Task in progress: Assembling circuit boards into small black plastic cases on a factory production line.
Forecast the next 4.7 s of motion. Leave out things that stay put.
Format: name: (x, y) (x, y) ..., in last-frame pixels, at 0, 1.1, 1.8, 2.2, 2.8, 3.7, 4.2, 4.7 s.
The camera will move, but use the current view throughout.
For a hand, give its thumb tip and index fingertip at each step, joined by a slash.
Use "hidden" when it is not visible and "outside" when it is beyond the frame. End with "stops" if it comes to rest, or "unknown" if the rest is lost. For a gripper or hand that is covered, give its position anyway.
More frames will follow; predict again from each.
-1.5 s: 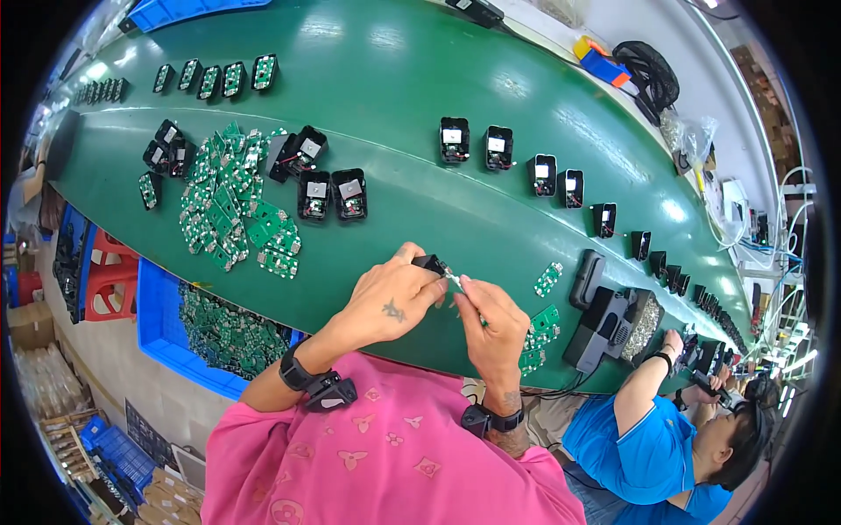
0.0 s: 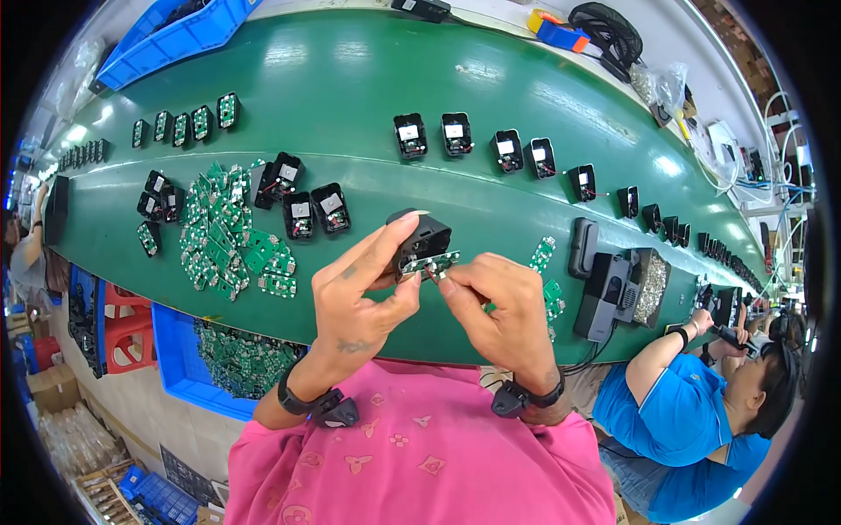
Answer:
small black plastic case: (422, 241) (430, 266) (418, 248) (422, 255) (419, 250) (383, 229) (238, 125) (255, 119)
green circuit board: (431, 264) (438, 290) (427, 263) (450, 259) (418, 266) (383, 228) (238, 124) (255, 116)
green circuit board: (541, 255) (541, 255) (541, 255) (541, 255) (541, 255) (541, 255) (541, 255) (520, 242)
left hand: (409, 279)/(411, 216) (415, 299)/(430, 243) (419, 286)/(407, 221) (425, 281)/(429, 224) (399, 268)/(409, 224) (365, 216)/(370, 196) (244, 113)/(243, 100) (384, 151)/(384, 109)
right hand: (449, 283)/(455, 282) (453, 305)/(460, 307) (439, 262)/(437, 260) (458, 266)/(459, 279) (428, 268)/(440, 279) (391, 230)/(391, 194) (549, 261)/(566, 253) (517, 250)/(524, 239)

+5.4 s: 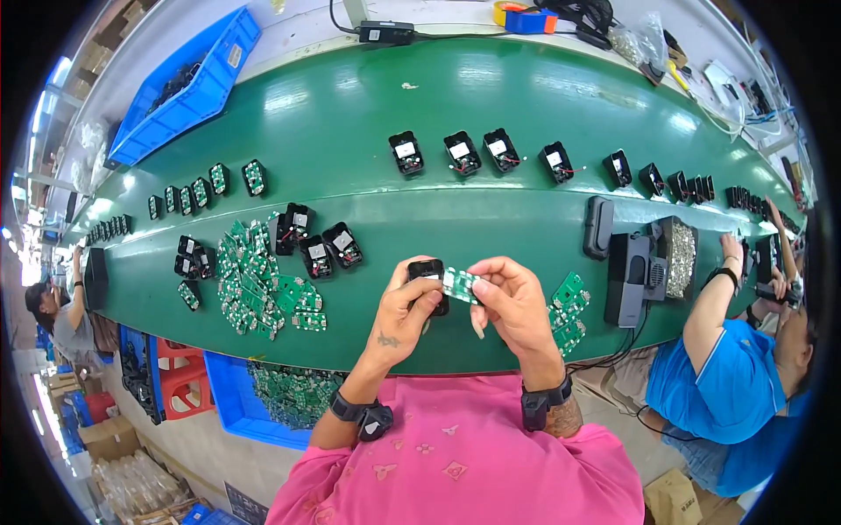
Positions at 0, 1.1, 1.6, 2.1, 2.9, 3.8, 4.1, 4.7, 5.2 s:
small black plastic case: (427, 283) (442, 281) (422, 287) (416, 300) (442, 270) (445, 271) (428, 278) (433, 289) (440, 295)
green circuit board: (460, 285) (446, 284) (432, 295) (426, 309) (433, 277) (449, 275) (433, 276) (439, 282) (446, 287)
left hand: (437, 292)/(443, 288) (454, 293)/(445, 252) (430, 300)/(423, 252) (427, 309)/(433, 266) (433, 288)/(416, 236) (438, 286)/(443, 240) (434, 276)/(434, 250) (440, 275)/(442, 254) (443, 277)/(445, 253)
right hand: (474, 286)/(466, 271) (460, 289)/(456, 284) (452, 300)/(456, 301) (448, 309)/(455, 307) (435, 281)/(438, 278) (461, 281)/(470, 292) (452, 284)/(471, 297) (461, 284)/(459, 242) (464, 287)/(461, 248)

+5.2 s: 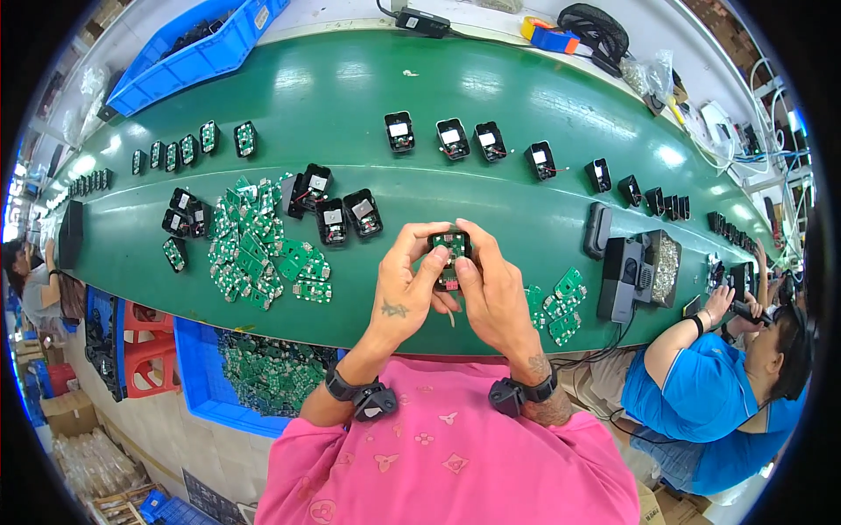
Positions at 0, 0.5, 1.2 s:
small black plastic case: (449, 256) (415, 228) (299, 129)
green circuit board: (449, 255) (414, 227) (299, 127)
left hand: (443, 248)/(444, 227) (408, 223)/(409, 204) (300, 117)/(299, 114)
right hand: (462, 261)/(462, 223) (425, 227)/(421, 200) (528, 315)/(538, 286)

